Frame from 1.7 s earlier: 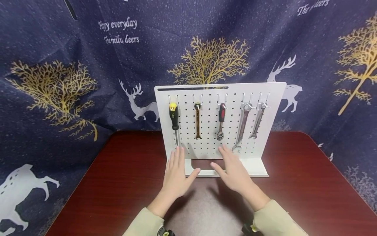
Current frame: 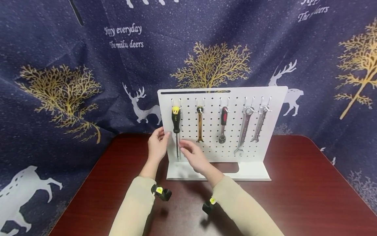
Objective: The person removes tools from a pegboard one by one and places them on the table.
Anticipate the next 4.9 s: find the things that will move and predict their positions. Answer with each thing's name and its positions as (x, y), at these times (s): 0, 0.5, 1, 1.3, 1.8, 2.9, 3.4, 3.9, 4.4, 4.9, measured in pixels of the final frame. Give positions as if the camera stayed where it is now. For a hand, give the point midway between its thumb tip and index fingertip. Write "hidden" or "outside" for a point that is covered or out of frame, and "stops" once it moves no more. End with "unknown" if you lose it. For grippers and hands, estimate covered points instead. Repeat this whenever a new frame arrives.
screwdriver with black and yellow handle: (177, 133) (178, 135) (177, 140) (176, 142) (185, 145) (219, 150) (235, 152) (252, 155) (268, 164) (280, 171)
right hand: (179, 145) (176, 145) (174, 152) (174, 156) (183, 158) (217, 162) (233, 165) (250, 167) (267, 173) (280, 179)

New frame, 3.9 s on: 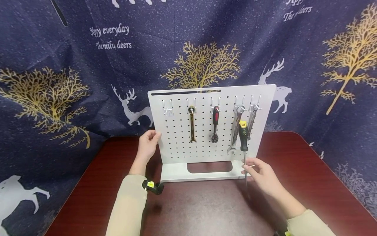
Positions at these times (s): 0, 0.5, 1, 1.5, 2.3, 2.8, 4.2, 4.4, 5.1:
screwdriver with black and yellow handle: (244, 153) (260, 161) (272, 168) (274, 171) stops
right hand: (243, 165) (259, 170) (272, 176) (275, 178) (276, 177) (277, 176) (250, 152) (243, 150) (220, 142)

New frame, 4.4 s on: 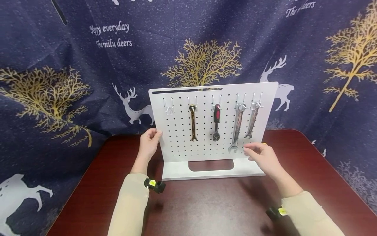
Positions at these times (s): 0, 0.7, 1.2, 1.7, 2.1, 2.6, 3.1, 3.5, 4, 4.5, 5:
gold combination wrench: (193, 123) (193, 123) (193, 123) (193, 123) (193, 123) (190, 127) (192, 129) (193, 133) (194, 134) (216, 136) (236, 143)
right hand: (244, 149) (221, 141) (205, 134) (198, 125) (193, 123) (190, 129) (189, 141) (190, 146) (193, 147) (212, 149) (233, 156)

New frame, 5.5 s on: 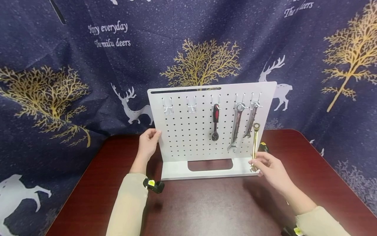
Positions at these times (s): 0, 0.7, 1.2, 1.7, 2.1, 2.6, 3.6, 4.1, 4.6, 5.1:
gold combination wrench: (255, 147) (276, 154) (280, 158) (280, 162) stops
right hand: (251, 160) (273, 164) (281, 167) (285, 170) (288, 170) (289, 169) (272, 157) (258, 153) (246, 148) (234, 142)

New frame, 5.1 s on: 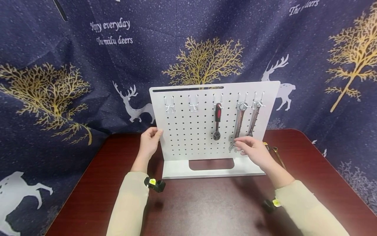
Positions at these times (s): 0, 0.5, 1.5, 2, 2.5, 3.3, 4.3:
ratchet with red and black handle: (217, 121) (217, 121) (217, 123) (218, 125) (219, 130) (221, 132) (230, 134)
right hand: (236, 142) (223, 134) (214, 133) (217, 138) (218, 143) (220, 147) (229, 150)

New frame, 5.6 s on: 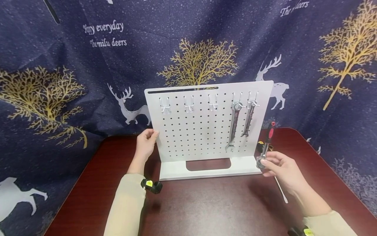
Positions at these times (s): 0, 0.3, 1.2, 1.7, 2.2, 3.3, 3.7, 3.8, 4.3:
ratchet with red and black handle: (267, 145) (275, 147) (297, 155) (297, 156) (293, 159) (287, 160) stops
right hand: (262, 160) (270, 162) (295, 166) (300, 166) (295, 167) (293, 167) (294, 166) (294, 164) (279, 153)

